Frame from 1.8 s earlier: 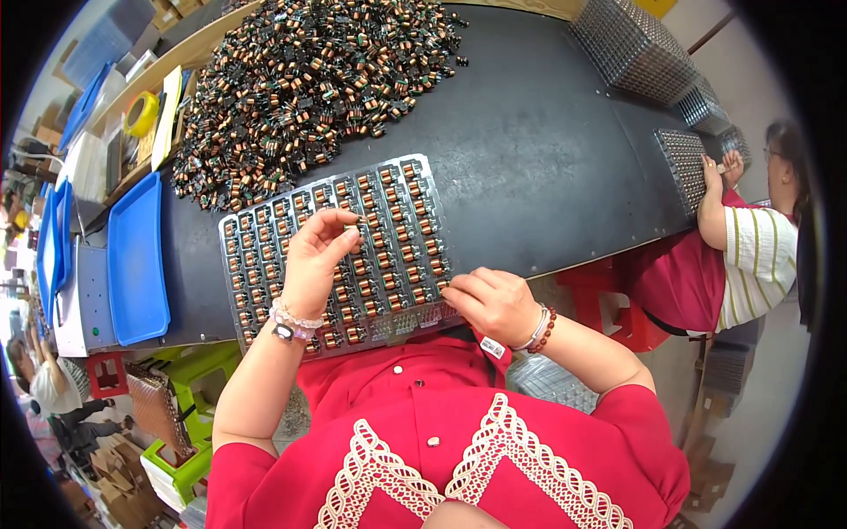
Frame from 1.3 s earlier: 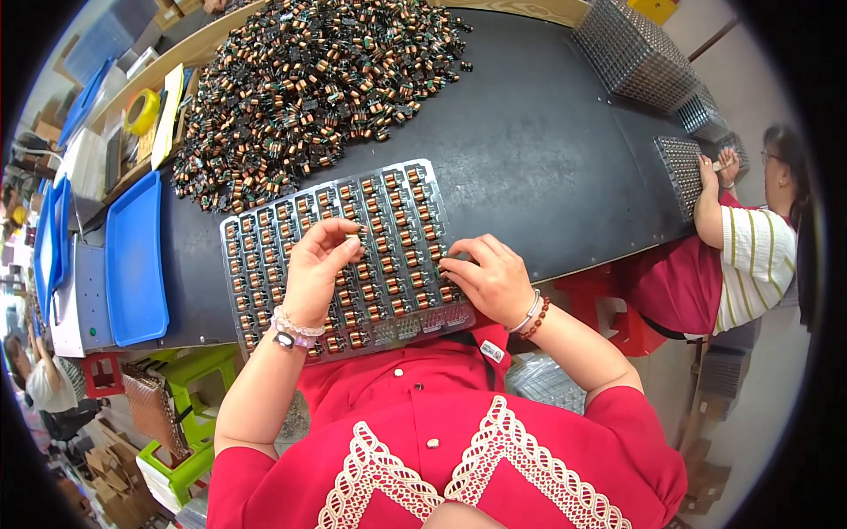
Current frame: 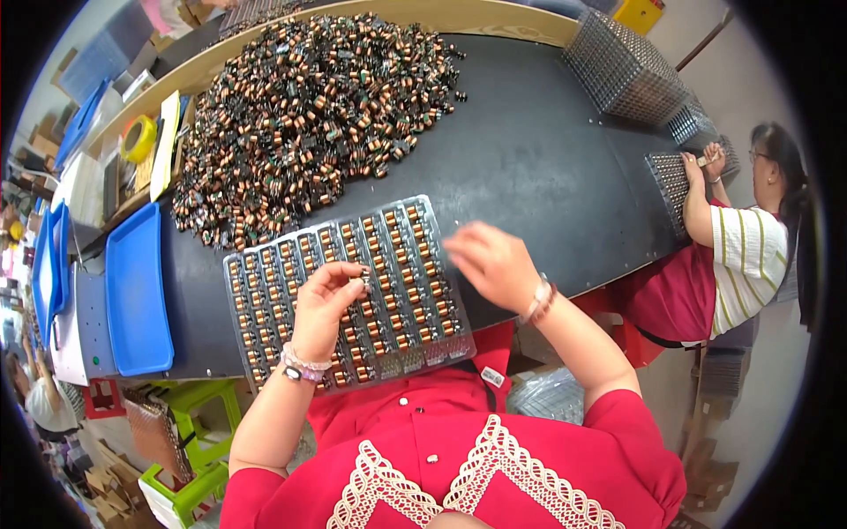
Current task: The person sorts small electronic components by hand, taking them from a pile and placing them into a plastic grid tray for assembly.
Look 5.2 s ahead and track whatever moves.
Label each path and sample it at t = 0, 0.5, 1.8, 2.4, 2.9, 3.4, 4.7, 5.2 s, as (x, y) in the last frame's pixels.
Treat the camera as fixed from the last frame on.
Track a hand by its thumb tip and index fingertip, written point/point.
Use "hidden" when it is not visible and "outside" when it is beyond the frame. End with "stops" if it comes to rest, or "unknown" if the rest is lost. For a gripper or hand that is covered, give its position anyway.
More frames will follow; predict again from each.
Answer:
small copper coil component: (363, 278) (339, 289) (384, 351) hidden hidden hidden hidden hidden
small copper coil component: hidden (406, 151) (426, 301) (421, 302) (429, 303) (435, 306) (454, 343) (453, 344)
left hand: (356, 284)/(356, 269) (336, 301)/(329, 286) (383, 364)/(385, 357) (393, 301)/(397, 278) (406, 362)/(411, 351) (405, 368)/(410, 362) (419, 349)/(412, 337) (431, 360)/(428, 358)
right hand: (454, 255)/(449, 240) (400, 163)/(404, 142) (440, 309)/(428, 297) (433, 313)/(425, 294) (436, 319)/(431, 308) (444, 320)/(439, 309) (464, 356)/(463, 347) (465, 350)/(466, 343)

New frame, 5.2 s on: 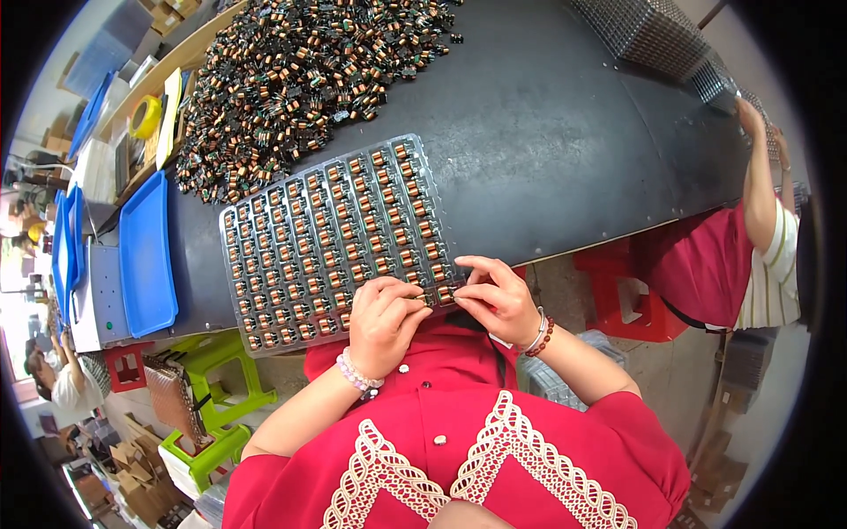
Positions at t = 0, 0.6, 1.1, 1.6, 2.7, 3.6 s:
clear grid tray full of coils: (337, 246) (337, 246) (336, 248) (383, 223) (548, 144) (548, 132)
clear plastic grid tray: hidden hidden hidden hidden (594, 396) (590, 420)
left hand: (423, 310)/(417, 307) (384, 310)/(383, 289) (251, 292)/(238, 261) (305, 278)/(288, 241) (466, 132)/(457, 98) (423, 149)/(427, 121)
right hand: (461, 301)/(461, 293) (465, 293)/(462, 281) (444, 228)/(447, 192) (496, 192)/(495, 165) (634, 256)/(639, 245) (530, 413)/(538, 408)

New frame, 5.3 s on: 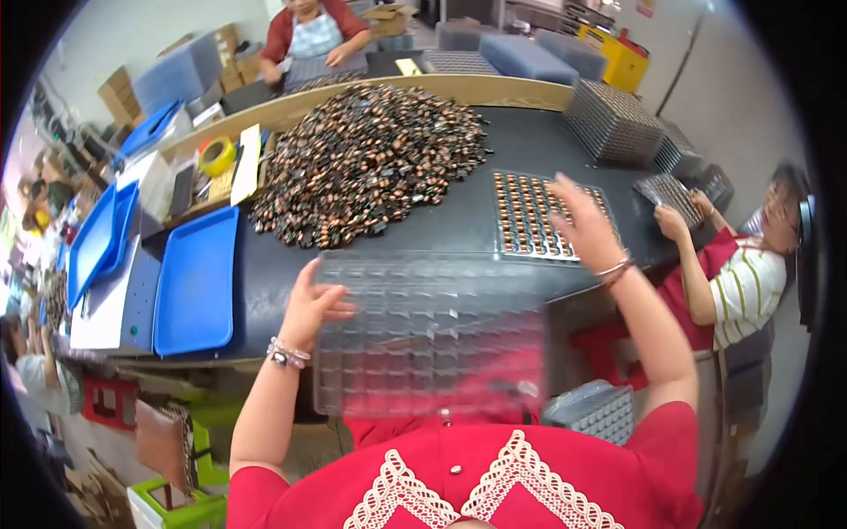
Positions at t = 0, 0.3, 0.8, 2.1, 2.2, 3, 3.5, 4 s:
clear plastic grid tray: (430, 333) (417, 309) (400, 299) stops
small copper coil component: hidden hidden hidden (298, 274) (298, 272) (325, 271) stops
small copper coil component: hidden hidden hidden (390, 237) (390, 238) (387, 238) (386, 241) (396, 261)
left hand: (343, 290)/(321, 260) (359, 303)/(345, 277) (322, 247)/(324, 227) (291, 277)/(289, 270) (292, 276)/(289, 268) (327, 285)/(324, 271) (303, 252)/(305, 236) (320, 254)/(316, 245)
right hand: (553, 222)/(551, 193) (507, 260)/(503, 234) (393, 239)/(382, 219) (404, 232)/(388, 225) (406, 233)/(390, 227) (407, 243)/(390, 229) (396, 245)/(396, 239) (398, 267)/(402, 261)

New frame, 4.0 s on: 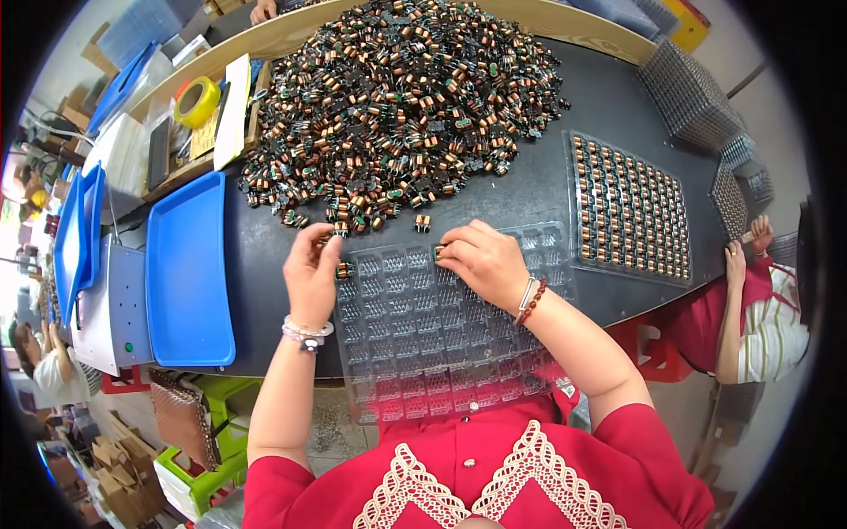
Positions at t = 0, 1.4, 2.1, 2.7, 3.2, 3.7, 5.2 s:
small copper coil component: (335, 233) (367, 268) stops
small copper coil component: (422, 224) (431, 221) (415, 252) (421, 259) stops
small copper coil component: hidden hidden (342, 213) (344, 214) (338, 223) (341, 228) (399, 258)
small copper coil component: hidden hidden hidden hidden (456, 194) (455, 205) (482, 250)
left hand: (335, 239)/(330, 226) (367, 273)/(366, 261) (346, 219)/(338, 199) (351, 221)/(343, 202) (346, 229)/(342, 204) (346, 238)/(340, 222) (344, 212)/(344, 196)
right hand: (442, 262)/(448, 256) (432, 226)/(436, 221) (421, 258)/(424, 250) (424, 269)/(427, 261) (455, 206)/(453, 196) (453, 208)/(453, 195) (470, 260)/(473, 245)

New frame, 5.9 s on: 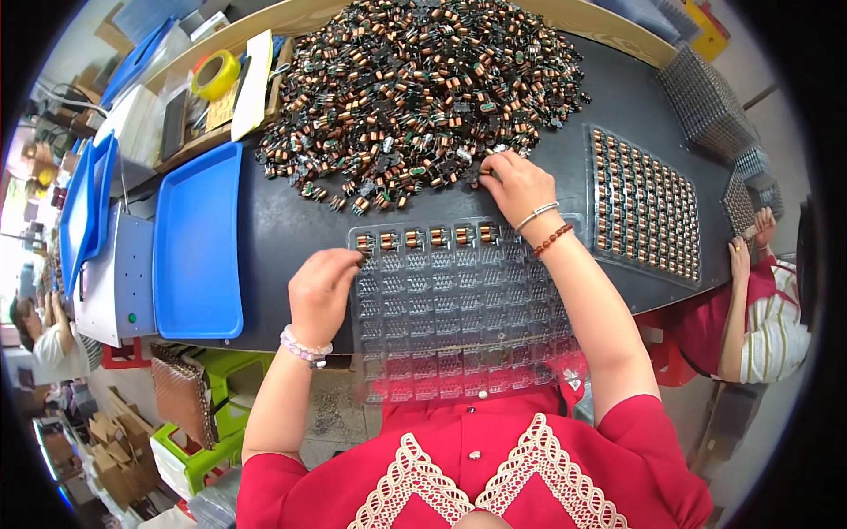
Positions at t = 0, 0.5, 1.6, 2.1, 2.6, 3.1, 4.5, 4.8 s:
small copper coil component: (482, 173) (487, 179) (490, 257) stops
small copper coil component: hidden hidden (467, 184) (467, 183) (467, 189) (474, 189) (462, 256) (463, 257)
small copper coil component: hidden hidden hidden hidden hidden (352, 203) (413, 262) (418, 260)
left hand: (351, 266)/(354, 254) (357, 275)/(368, 266) (390, 273)/(387, 266) (389, 266)/(389, 249) (390, 269)/(388, 266) (349, 216)/(348, 200) (407, 253)/(404, 248) (418, 250)/(411, 244)
right hand: (485, 175)/(488, 169) (487, 176)/(489, 170) (493, 258)/(494, 250) (467, 191)/(468, 178) (463, 194)/(467, 182) (478, 192)/(472, 186) (467, 263)/(468, 255) (425, 218)/(415, 203)

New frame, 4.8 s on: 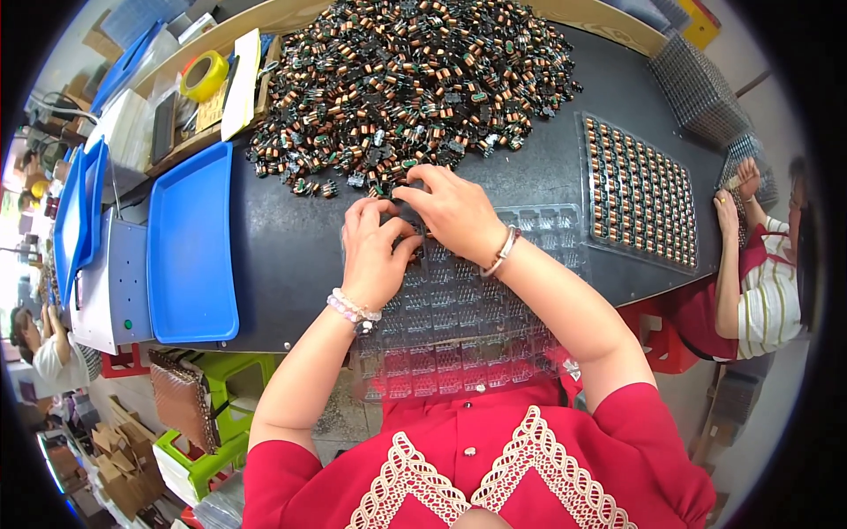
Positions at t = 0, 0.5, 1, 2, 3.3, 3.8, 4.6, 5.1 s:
small copper coil component: (401, 189) (398, 190) (447, 221) (442, 237) (443, 249) (438, 238) stops
small copper coil component: hidden hidden hidden hidden (467, 239) (484, 267) (487, 248) (487, 248)
small copper coil component: hidden hidden hidden hidden hidden hidden (365, 155) (362, 251)
small copper coil component: hidden hidden hidden hidden hidden hidden (443, 149) (456, 176)
left hand: (412, 242)/(406, 237) (416, 254)/(412, 239) (403, 262)/(401, 245) (416, 246)/(420, 232) (431, 267)/(432, 258) (371, 259)/(362, 225) (362, 160)/(358, 147) (358, 260)/(356, 243)
right hand: (419, 209)/(408, 195) (408, 198)/(402, 188) (445, 227)/(447, 213) (458, 250)/(454, 240) (476, 247)/(476, 234) (489, 275)/(492, 259) (442, 158)/(444, 142) (463, 180)/(460, 162)

